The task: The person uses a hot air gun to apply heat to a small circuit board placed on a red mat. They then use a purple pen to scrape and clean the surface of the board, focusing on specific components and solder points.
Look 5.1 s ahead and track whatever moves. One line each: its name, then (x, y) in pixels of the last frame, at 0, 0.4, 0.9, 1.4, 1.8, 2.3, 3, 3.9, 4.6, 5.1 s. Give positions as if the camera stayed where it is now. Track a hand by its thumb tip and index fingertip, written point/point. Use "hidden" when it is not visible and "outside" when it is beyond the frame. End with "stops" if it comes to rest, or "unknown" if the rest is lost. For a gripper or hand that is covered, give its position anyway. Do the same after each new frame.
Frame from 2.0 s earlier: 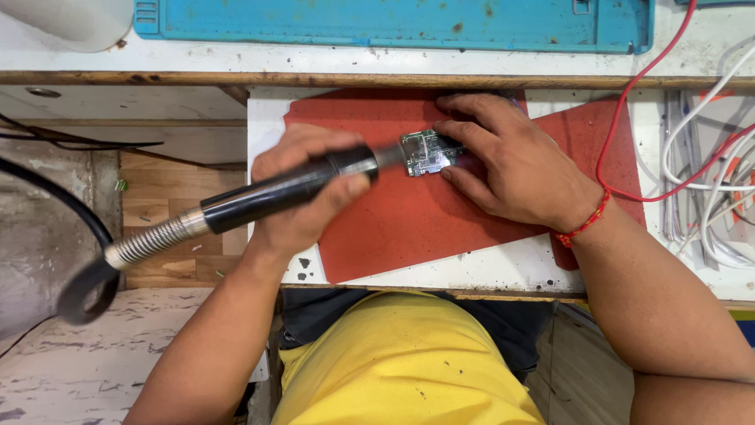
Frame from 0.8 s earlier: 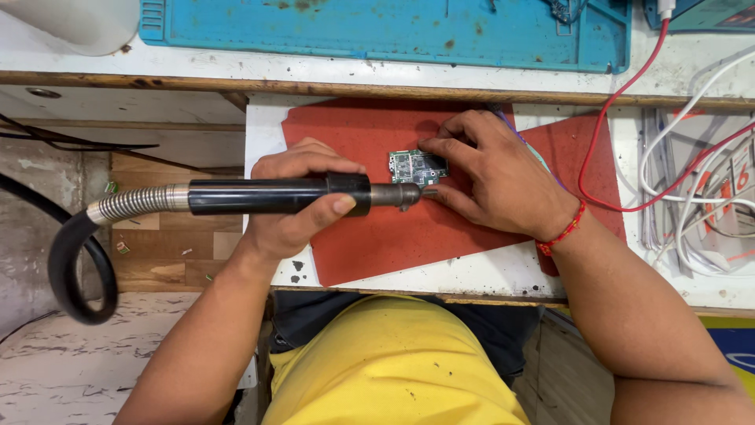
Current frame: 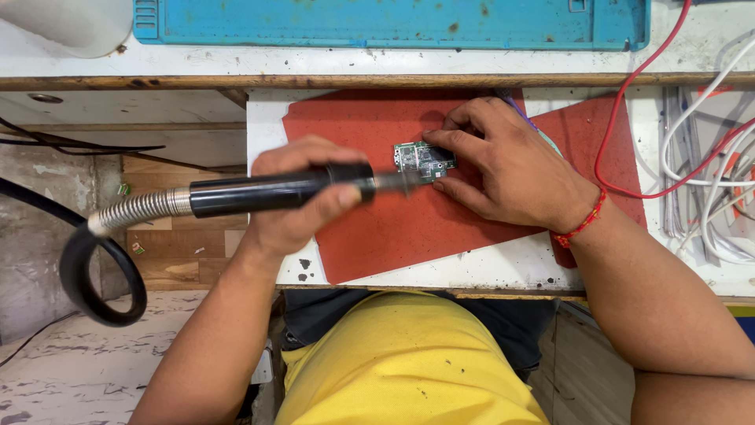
black hot air gun: (281, 191) (275, 181) (278, 186) (280, 196) (284, 195) (274, 189) (306, 173) (372, 179) (323, 196) (288, 197)
small green circuit board: (423, 159) (424, 160) (423, 160) (422, 156) (421, 158) (422, 160) (404, 160) (409, 166) (434, 158) (426, 154)
left hand: (358, 191)/(362, 170) (348, 166)/(340, 141) (355, 177)/(355, 152) (360, 195)/(359, 160) (363, 201)/(365, 171) (349, 175)/(345, 154) (405, 170)/(406, 146) (401, 169)/(400, 150) (378, 179)/(375, 156) (357, 184)/(354, 153)
right hand: (445, 186)/(428, 136) (447, 183)/(430, 133) (443, 183)/(431, 133) (444, 185)/(431, 134) (444, 185)/(428, 134) (443, 185)/(429, 134) (420, 185)/(413, 135) (419, 196)/(411, 145) (455, 182)/(446, 140) (448, 178)/(434, 131)

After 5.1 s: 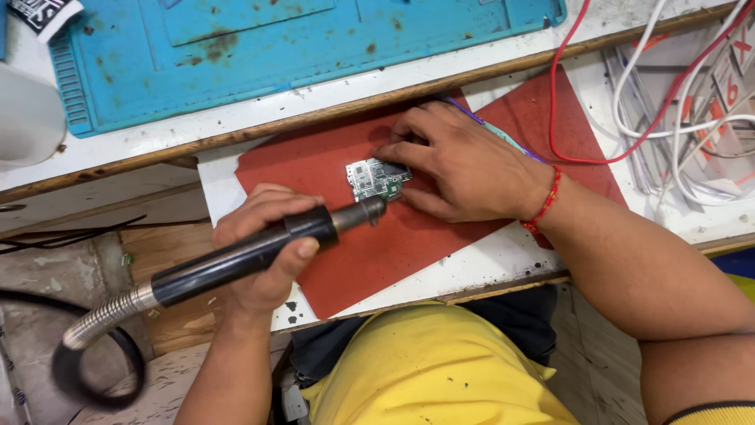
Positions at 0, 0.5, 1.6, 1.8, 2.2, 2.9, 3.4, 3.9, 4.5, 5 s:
left hand: (309, 229)/(304, 196) (322, 230)/(312, 197) (313, 226)/(305, 195) (317, 224)/(306, 192) (326, 241)/(314, 202) (315, 228)/(306, 193) (305, 227)/(298, 194) (305, 228)/(298, 197) (308, 229)/(298, 203) (312, 227)/(297, 198)

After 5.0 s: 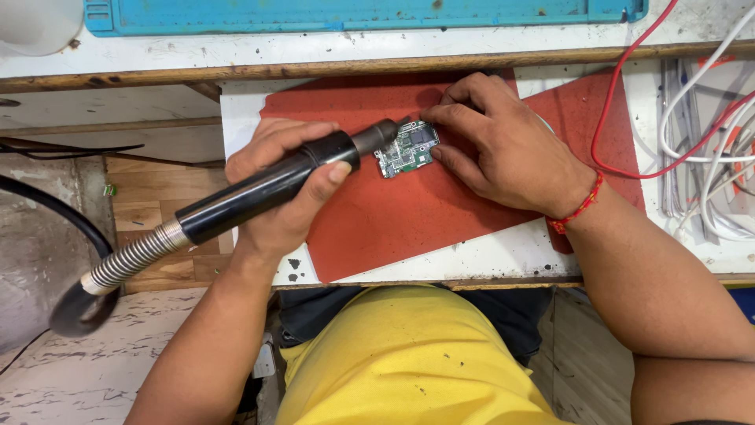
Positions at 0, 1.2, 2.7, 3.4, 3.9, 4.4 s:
left hand: (346, 174)/(333, 142) (356, 183)/(342, 144) (330, 166)/(326, 143) (330, 172)/(331, 149) (334, 169)/(329, 144) (326, 163)/(320, 132)

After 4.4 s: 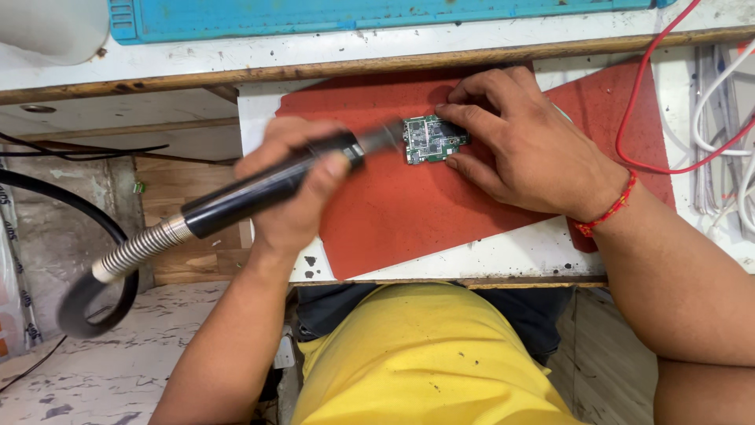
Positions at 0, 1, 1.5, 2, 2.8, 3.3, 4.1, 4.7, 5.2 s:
black hot air gun: (272, 185) (265, 179) (267, 181) (269, 182) (289, 200) (280, 197) (286, 197) (292, 199) (282, 189)
small green circuit board: (434, 138) (432, 140) (432, 139) (433, 138) (432, 135) (432, 132) (424, 139) (411, 145) (414, 145)
left hand: (341, 164)/(335, 133) (335, 164)/(337, 142) (348, 165)/(342, 142) (349, 172)/(342, 144) (364, 182)/(355, 147) (356, 178)/(348, 146) (362, 184)/(344, 139) (370, 191)/(359, 154) (358, 171)/(345, 132)

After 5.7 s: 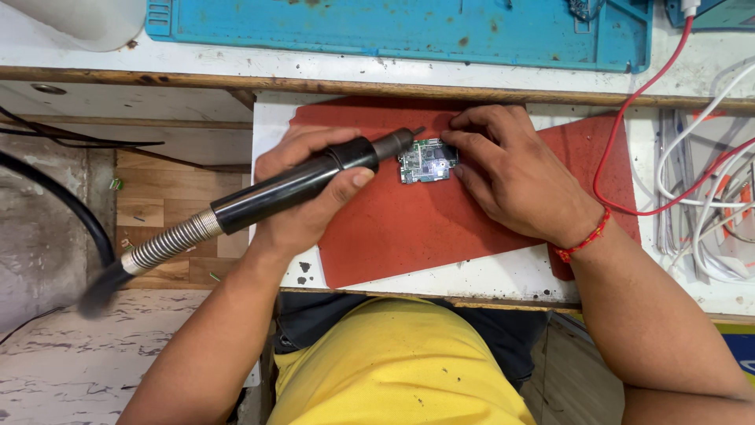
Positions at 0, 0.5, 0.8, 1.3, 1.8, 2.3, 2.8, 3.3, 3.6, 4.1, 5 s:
black hot air gun: (295, 187) (292, 195) (288, 195) (294, 192) (289, 191) (271, 180) (314, 177) (265, 192) (280, 197) (295, 195) (291, 196)
left hand: (372, 189)/(363, 153) (369, 195)/(366, 163) (363, 178)/(354, 151) (368, 183)/(355, 150) (365, 194)/(360, 166) (350, 171)/(344, 146) (353, 176)/(347, 146) (335, 173)/(334, 151) (352, 181)/(347, 152) (367, 186)/(360, 152) (361, 181)/(354, 152)
right hand: (458, 172)/(444, 135) (445, 186)/(441, 140) (446, 184)/(441, 135) (451, 182)/(444, 133) (450, 183)/(443, 134) (451, 182)/(446, 134) (459, 185)/(456, 137) (452, 183)/(448, 134) (455, 189)/(448, 143) (458, 186)/(448, 138) (458, 181)/(453, 135)

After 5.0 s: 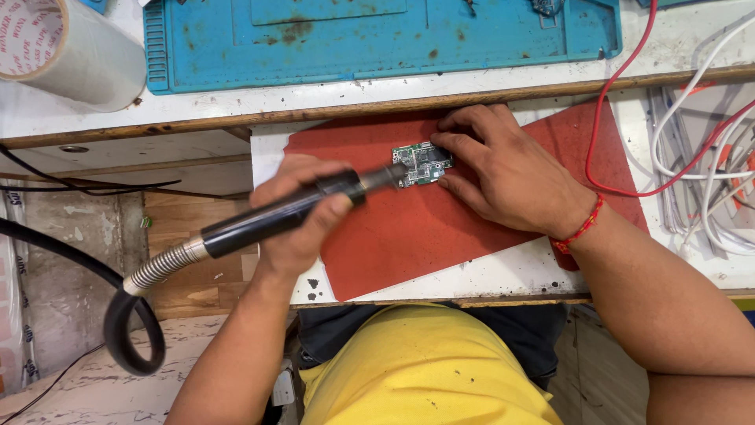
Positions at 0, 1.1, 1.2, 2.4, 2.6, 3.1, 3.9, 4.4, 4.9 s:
black hot air gun: (282, 215) (286, 209) (284, 221) (293, 217) (298, 225) (300, 228) (296, 210) (284, 213) (282, 216)
small green circuit board: (421, 163) (419, 168) (414, 169) (408, 176) (406, 174) stops
left hand: (346, 193)/(338, 167) (351, 202)/(343, 171) (353, 208)/(344, 176) (359, 207)/(350, 169) (363, 214)/(356, 180) (367, 224)/(359, 181) (368, 213)/(357, 174) (356, 209)/(347, 174) (348, 206)/(343, 172)
right hand: (445, 183)/(434, 139) (448, 184)/(434, 139) (450, 180)/(438, 139) (442, 184)/(429, 147) (441, 186)/(429, 148) (439, 186)/(425, 149) stops

